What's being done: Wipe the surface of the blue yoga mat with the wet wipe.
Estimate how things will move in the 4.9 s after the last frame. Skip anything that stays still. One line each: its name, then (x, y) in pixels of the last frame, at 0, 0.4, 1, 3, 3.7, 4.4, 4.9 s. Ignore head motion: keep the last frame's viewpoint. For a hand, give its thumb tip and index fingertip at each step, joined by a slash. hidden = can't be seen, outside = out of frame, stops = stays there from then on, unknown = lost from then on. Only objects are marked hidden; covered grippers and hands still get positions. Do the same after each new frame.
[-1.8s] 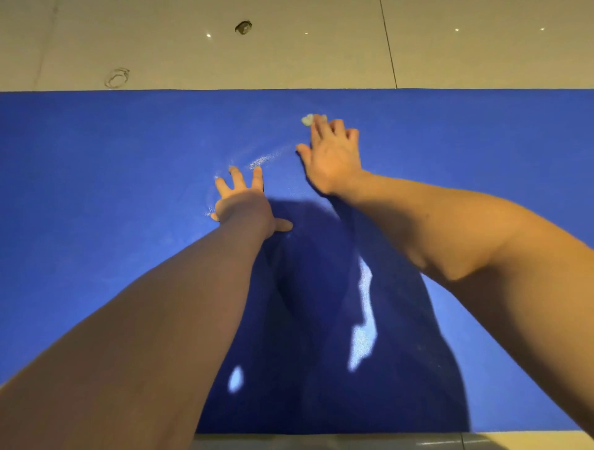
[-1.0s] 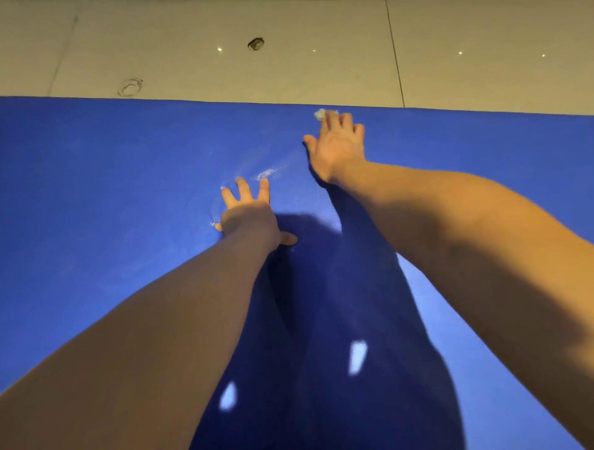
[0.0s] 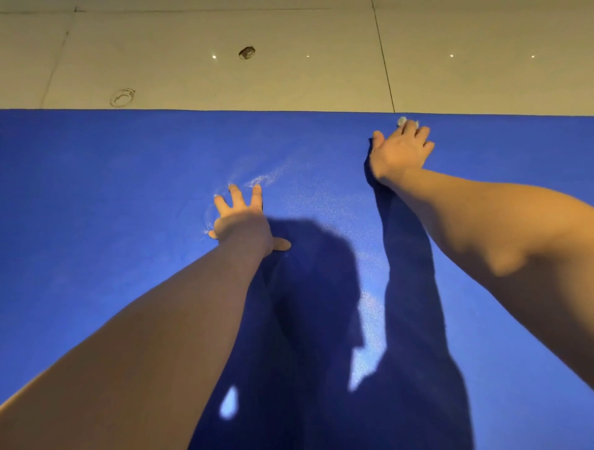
white wet wipe: (405, 122) (302, 152) (285, 118) (303, 115) (311, 117) (266, 161) (230, 196)
left hand: (293, 247)/(257, 182) (291, 248)/(257, 182) (291, 247)/(257, 181) (290, 248)/(255, 181) (292, 249)/(257, 181) (260, 251)/(227, 203) (245, 263)/(209, 226)
right hand: (381, 135)/(411, 127) (293, 180)/(304, 157) (264, 143)/(279, 131) (309, 119)/(305, 119) (322, 128)/(318, 126) unknown

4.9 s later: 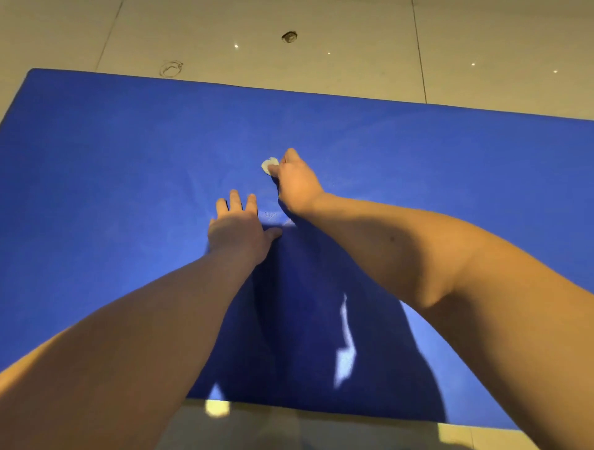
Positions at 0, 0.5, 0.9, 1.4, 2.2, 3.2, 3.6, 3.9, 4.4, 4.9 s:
white wet wipe: (270, 166) (293, 176) (317, 188) (273, 223) (259, 270) (290, 295) (302, 319) (259, 367) (296, 376) (330, 375)
left hand: (280, 227)/(250, 191) (271, 254)/(240, 222) (270, 292)/(236, 247) (272, 301)/(235, 244) (256, 313)/(233, 285) (249, 367)/(222, 333) (237, 373)/(215, 361) (229, 382)/(215, 364) (217, 398)/(213, 375) (200, 387)/(189, 365)
right hand: (284, 177)/(276, 172) (299, 187)/(294, 185) (320, 199)/(324, 202) (281, 245)/(273, 239) (264, 289)/(258, 280) (297, 312)/(295, 305) (304, 326)/(306, 344) (256, 386)/(269, 391) (288, 397)/(289, 400) (339, 400)/(328, 382)

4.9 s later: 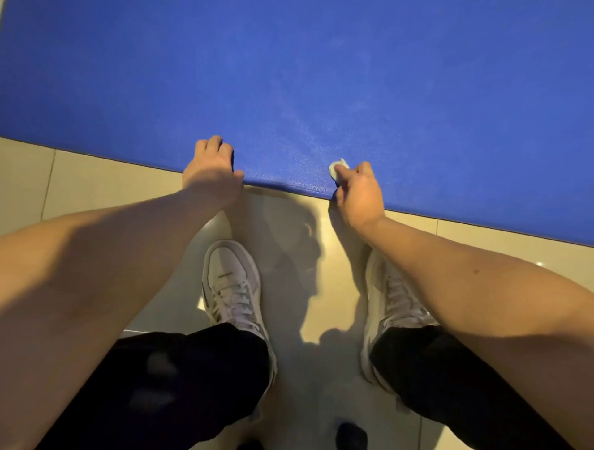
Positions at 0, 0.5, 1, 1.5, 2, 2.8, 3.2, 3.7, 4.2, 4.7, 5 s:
white wet wipe: (338, 169) (258, 162) (304, 161) (284, 192) (241, 192) (198, 75) (245, 98) (278, 138) (225, 139) (285, 154) (226, 136)
left hand: (236, 168)/(227, 155) (213, 158)/(198, 156) (240, 162)/(229, 150) (263, 220)/(271, 186) (237, 189)/(214, 205) (181, 70)/(174, 74) (225, 104)/(223, 96) (215, 159)/(190, 122) (215, 157)/(190, 120) (217, 157)/(191, 116) (190, 151)/(177, 125)
right hand: (343, 186)/(335, 177) (261, 173)/(249, 170) (311, 164)/(303, 160) (294, 193)/(296, 189) (254, 219)/(254, 201) (206, 62)/(211, 67) (270, 95)/(272, 90) (295, 130)/(294, 124) (231, 157)/(231, 152) (296, 158)/(288, 166) (230, 151)/(223, 156)

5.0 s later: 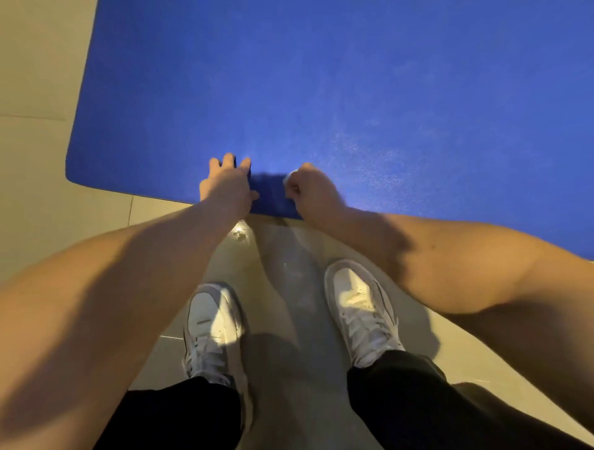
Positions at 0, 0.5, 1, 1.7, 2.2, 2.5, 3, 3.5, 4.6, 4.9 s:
white wet wipe: (291, 175) (309, 187) (283, 185) (333, 145) (293, 149) (355, 121) (274, 139) (298, 113) (262, 119) (334, 86)
left hand: (256, 191)/(242, 167) (249, 194)/(222, 154) (250, 191)/(222, 152) (239, 183)/(221, 152) (255, 180)/(235, 142) (254, 179)/(234, 138) (254, 179)/(235, 141) (255, 179)/(235, 141) (245, 167)/(226, 124) (245, 166)/(227, 125)
right hand: (296, 190)/(289, 195) (333, 208)/(321, 213) (294, 201)/(291, 206) (348, 160)/(335, 163) (304, 168)/(294, 166) (365, 135)/(355, 138) (283, 149)/(283, 161) (303, 131)/(293, 130) (272, 139)/(264, 132) (332, 95)/(338, 103)

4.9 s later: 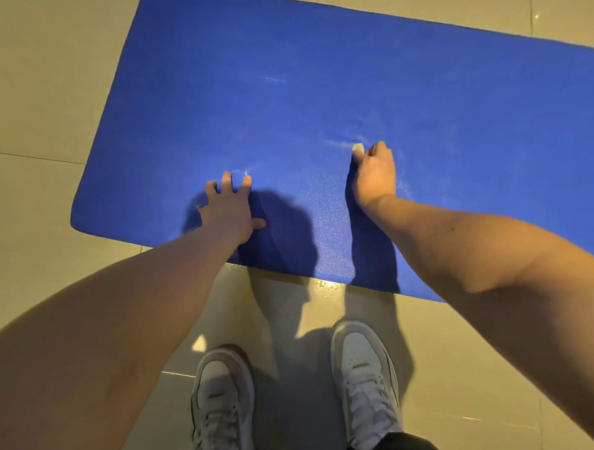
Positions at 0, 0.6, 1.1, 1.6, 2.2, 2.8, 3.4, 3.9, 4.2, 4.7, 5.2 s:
white wet wipe: (358, 149) (303, 158) (317, 149) (383, 136) (285, 155) (330, 133) (307, 185) (323, 191) (307, 198) (328, 162) (361, 132)
left hand: (263, 221)/(248, 179) (264, 222)/(248, 178) (264, 221)/(248, 177) (263, 221)/(246, 177) (264, 221)/(246, 175) (263, 220)/(247, 173) (285, 198)/(270, 166) (313, 205)/(302, 207) (300, 205)/(288, 210) (299, 175)/(301, 176) (287, 165)/(267, 127)
right hand: (356, 157)/(361, 166) (303, 161)/(312, 169) (311, 171)/(312, 158) (377, 139)/(384, 148) (300, 175)/(293, 169) (328, 157)/(327, 144) (315, 181)/(309, 184) (351, 197)/(354, 187) (332, 206)/(322, 199) (340, 172)/(335, 166) (365, 138)/(367, 145)

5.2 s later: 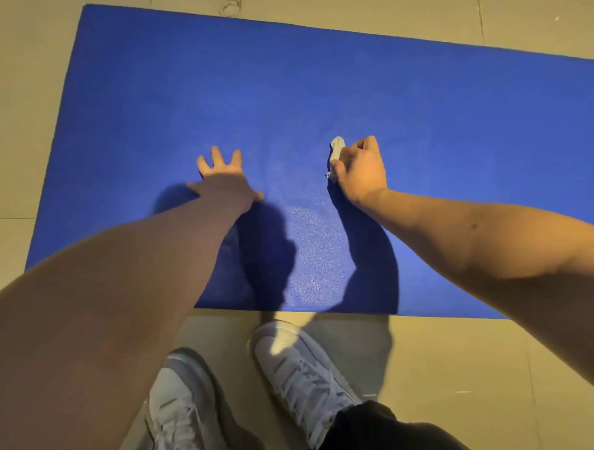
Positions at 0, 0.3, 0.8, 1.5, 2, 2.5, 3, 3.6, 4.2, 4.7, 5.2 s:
white wet wipe: (336, 155) (317, 142) (299, 135) (278, 127) (324, 101) (337, 92) (267, 94) (307, 71) (351, 56) (299, 57) (303, 29)
left hand: (264, 196)/(238, 158) (254, 200)/(233, 153) (247, 203)/(219, 153) (252, 189)/(217, 136) (254, 166)/(217, 127) (254, 167)/(223, 112) (266, 139)/(238, 86) (267, 144)/(247, 86) stops
right hand: (341, 161)/(343, 168) (319, 156)/(322, 160) (291, 146)/(309, 155) (286, 142)/(286, 147) (320, 112)/(323, 118) (335, 103)/(347, 108) (278, 118)/(267, 104) (316, 81)/(314, 82) (354, 69)/(362, 59) (302, 63)/(314, 62) (319, 42)/(309, 36)

